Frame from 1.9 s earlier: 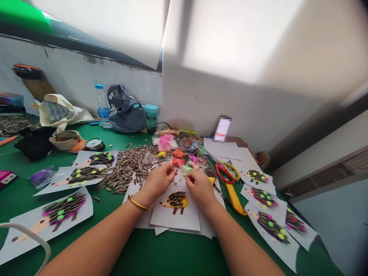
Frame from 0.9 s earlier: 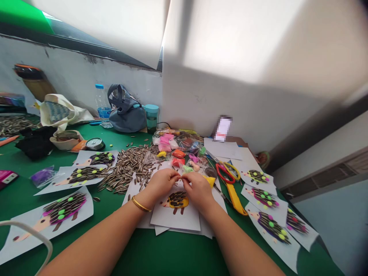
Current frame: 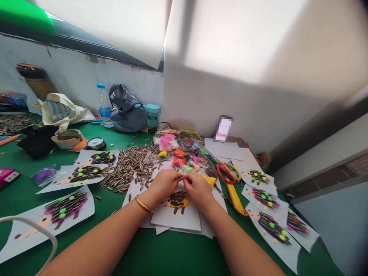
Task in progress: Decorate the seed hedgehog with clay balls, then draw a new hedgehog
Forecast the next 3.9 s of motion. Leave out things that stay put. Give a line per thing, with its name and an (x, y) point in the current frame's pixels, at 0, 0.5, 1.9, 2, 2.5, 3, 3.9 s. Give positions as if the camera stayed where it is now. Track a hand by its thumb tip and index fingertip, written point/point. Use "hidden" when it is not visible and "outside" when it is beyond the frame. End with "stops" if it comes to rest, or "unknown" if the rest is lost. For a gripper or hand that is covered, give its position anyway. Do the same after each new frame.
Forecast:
sunflower seed: (182, 177) (184, 177) (186, 199) (186, 199) (185, 201) (185, 201) hidden
left hand: (179, 179)/(184, 179) (177, 177)/(180, 176) (167, 188)/(169, 189) (168, 188)/(169, 189) (168, 188)/(169, 188) (168, 188)/(169, 189) (165, 176)/(167, 177)
right hand: (185, 179)/(183, 181) (188, 180)/(186, 182) (191, 198)/(190, 201) (190, 199)/(190, 201) (189, 200)/(187, 202) (188, 199)/(188, 199) (192, 184)/(185, 181)

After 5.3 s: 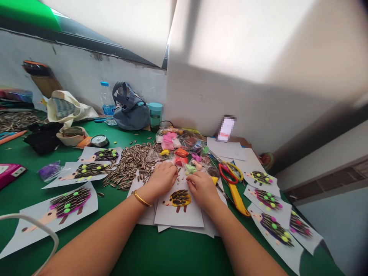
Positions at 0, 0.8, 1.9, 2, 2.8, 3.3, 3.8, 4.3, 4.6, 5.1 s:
sunflower seed: hidden (186, 176) (188, 178) (189, 180) (189, 192) (188, 194) (190, 194) (189, 194) hidden hidden
left hand: (176, 174)/(176, 175) (184, 177)/(184, 176) (186, 177)/(186, 181) (187, 179)/(187, 183) (173, 187)/(175, 189) (173, 187)/(175, 189) (172, 187)/(175, 189) (173, 187)/(175, 190) (174, 179)/(177, 179) (175, 172)/(174, 174)
right hand: (189, 181)/(186, 180) (188, 179)/(186, 180) (192, 181)/(189, 179) (194, 181)/(190, 181) (195, 192)/(190, 193) (193, 193)/(189, 195) (195, 194)/(192, 196) (195, 194)/(191, 196) (198, 187)/(192, 186) (198, 187)/(190, 185)

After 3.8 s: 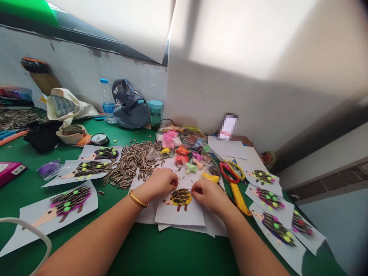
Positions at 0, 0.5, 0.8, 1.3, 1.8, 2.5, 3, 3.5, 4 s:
sunflower seed: hidden hidden hidden hidden hidden hidden (183, 176) (186, 181) (190, 191)
left hand: (173, 186)/(176, 188) (173, 186)/(176, 188) (174, 178)/(177, 178) (175, 171)/(174, 173) (167, 167)/(167, 169) (173, 172)/(173, 174) (180, 177)/(180, 179) (185, 181)/(186, 177) (173, 183)/(175, 184)
right hand: (196, 192)/(192, 195) (195, 193)/(192, 195) (198, 186)/(192, 185) (199, 186)/(191, 184) (196, 188)/(194, 188) (195, 186)/(184, 178) (195, 186)/(184, 173) (192, 182)/(188, 182) (196, 190)/(194, 192)

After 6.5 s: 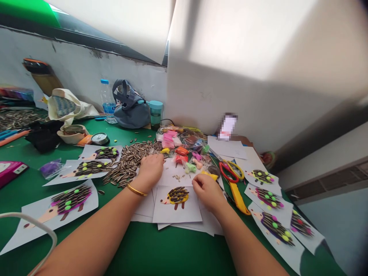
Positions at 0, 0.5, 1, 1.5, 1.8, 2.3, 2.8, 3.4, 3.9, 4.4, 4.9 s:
paper with yellow seed hedgehog: (177, 202) (177, 202) (177, 202) (177, 202) (177, 202) (177, 202) (177, 202) (177, 202) (177, 192) stops
sunflower seed: hidden (185, 174) (188, 181) (190, 178) (192, 178) (191, 178) (192, 177) (192, 185) (191, 182) (193, 183) (190, 187)
left hand: (162, 161)/(162, 163) (182, 175)/(181, 172) (179, 171)/(178, 176) (171, 183)/(170, 180) (178, 180)/(183, 182) (178, 178)/(188, 175) (178, 178)/(189, 173) (172, 185)/(171, 185) (172, 179)/(170, 179) stops
right hand: (195, 181)/(195, 187) (191, 184)/(189, 179) (193, 181)/(190, 183) (196, 179)/(193, 178) (196, 178)/(193, 179) (196, 178)/(193, 178) (196, 177)/(195, 178) (196, 183)/(195, 185) (196, 180)/(194, 183) (197, 184)/(193, 184) (195, 186)/(192, 188)

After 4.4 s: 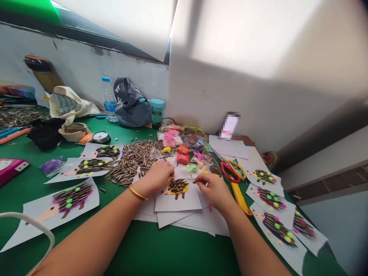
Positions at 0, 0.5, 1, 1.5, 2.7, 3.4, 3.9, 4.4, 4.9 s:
sunflower seed: (194, 182) (191, 187) (189, 186) (187, 187) hidden hidden hidden hidden hidden
sunflower seed: hidden hidden hidden hidden hidden hidden (189, 177) (188, 180) (186, 185)
left hand: (173, 178)/(172, 178) (173, 178)/(173, 178) (173, 178)/(173, 179) (174, 178)/(172, 179) (168, 166)/(170, 167) (167, 158)/(170, 159) (190, 174)/(188, 177) (184, 173)/(183, 177) (171, 176)/(172, 178)
right hand: (198, 183)/(194, 183) (196, 186)/(193, 187) (192, 187)/(189, 189) (191, 187)/(188, 189) (193, 181)/(192, 185) (194, 180)/(192, 183) (193, 181)/(191, 180) (195, 181)/(192, 183) (192, 186)/(189, 189)

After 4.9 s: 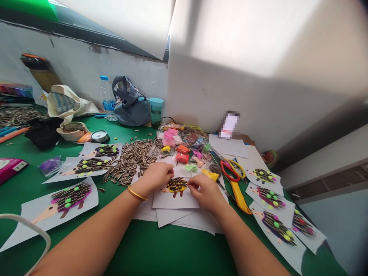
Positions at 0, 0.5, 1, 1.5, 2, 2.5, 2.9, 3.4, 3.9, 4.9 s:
sunflower seed: hidden hidden hidden hidden hidden hidden hidden hidden (183, 170) (190, 181)
left hand: (170, 175)/(172, 177) (170, 175)/(171, 177) (170, 176)/(171, 177) (170, 175)/(171, 177) (168, 178)/(172, 179) (166, 179)/(172, 178) (150, 155)/(152, 156) (153, 160)/(154, 162) (180, 168)/(181, 167) (176, 170)/(176, 173)
right hand: (191, 186)/(189, 188) (191, 189)/(187, 191) (189, 189)/(184, 192) (188, 188)/(184, 191) (187, 188)/(185, 189) (186, 188)/(183, 189) (195, 180)/(193, 181) (195, 179)/(193, 181) (191, 181)/(189, 178) (194, 181)/(193, 183)

